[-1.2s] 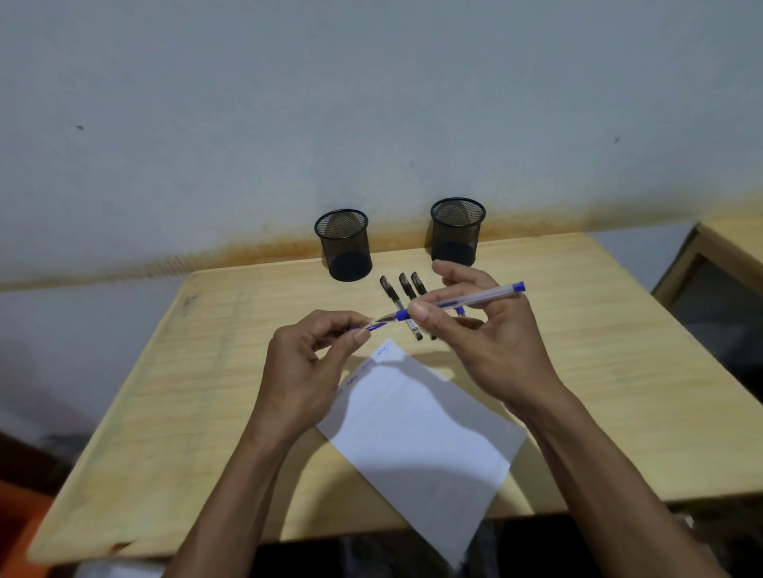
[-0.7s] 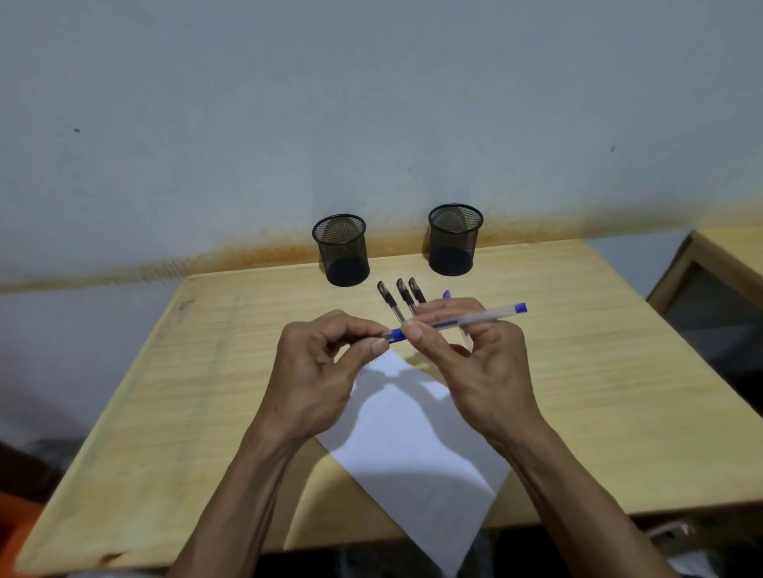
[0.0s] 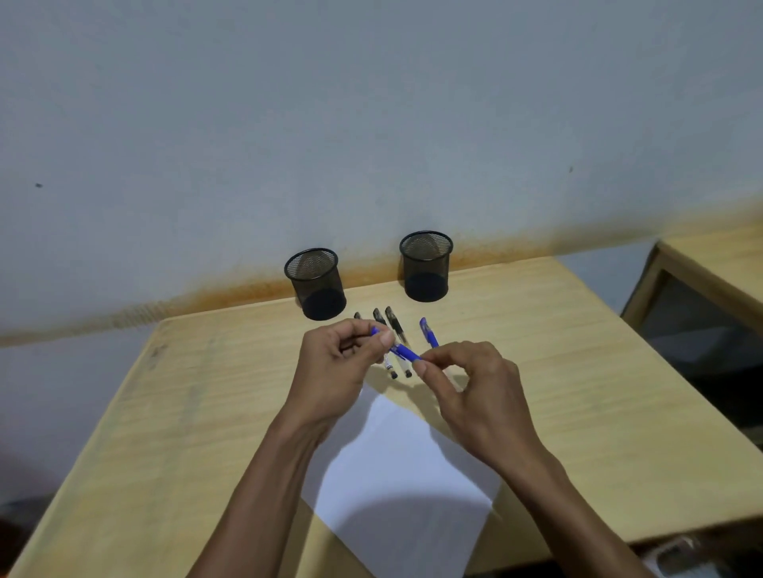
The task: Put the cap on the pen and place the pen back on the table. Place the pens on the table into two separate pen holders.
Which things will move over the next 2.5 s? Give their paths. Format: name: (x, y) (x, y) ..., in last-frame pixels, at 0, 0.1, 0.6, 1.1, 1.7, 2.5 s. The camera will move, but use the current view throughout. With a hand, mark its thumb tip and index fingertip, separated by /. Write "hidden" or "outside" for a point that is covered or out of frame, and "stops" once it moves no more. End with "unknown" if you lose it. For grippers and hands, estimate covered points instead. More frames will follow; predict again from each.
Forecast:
blue pen with clear barrel: (420, 362) (423, 360) (449, 347) (453, 359) (455, 323) (440, 235)
blue pen cap: (384, 337) (389, 334) (438, 326) (436, 326) (432, 314) (445, 217)
blue pen with clear barrel: (435, 347) (435, 347) (435, 347) (439, 356) (452, 325) (435, 233)
bunch of three black pens: (391, 343) (391, 343) (391, 343) (395, 343) (384, 315) (286, 249)
left hand: (390, 337)/(390, 333) (396, 331)/(395, 328) (363, 350)/(348, 338) (396, 324)/(365, 347) (390, 322)/(379, 317) (288, 227)/(283, 216)
right hand: (421, 365)/(419, 364) (423, 362)/(425, 364) (456, 344)/(463, 346) (437, 351)/(464, 340) (448, 340)/(454, 333) (429, 216)/(421, 210)

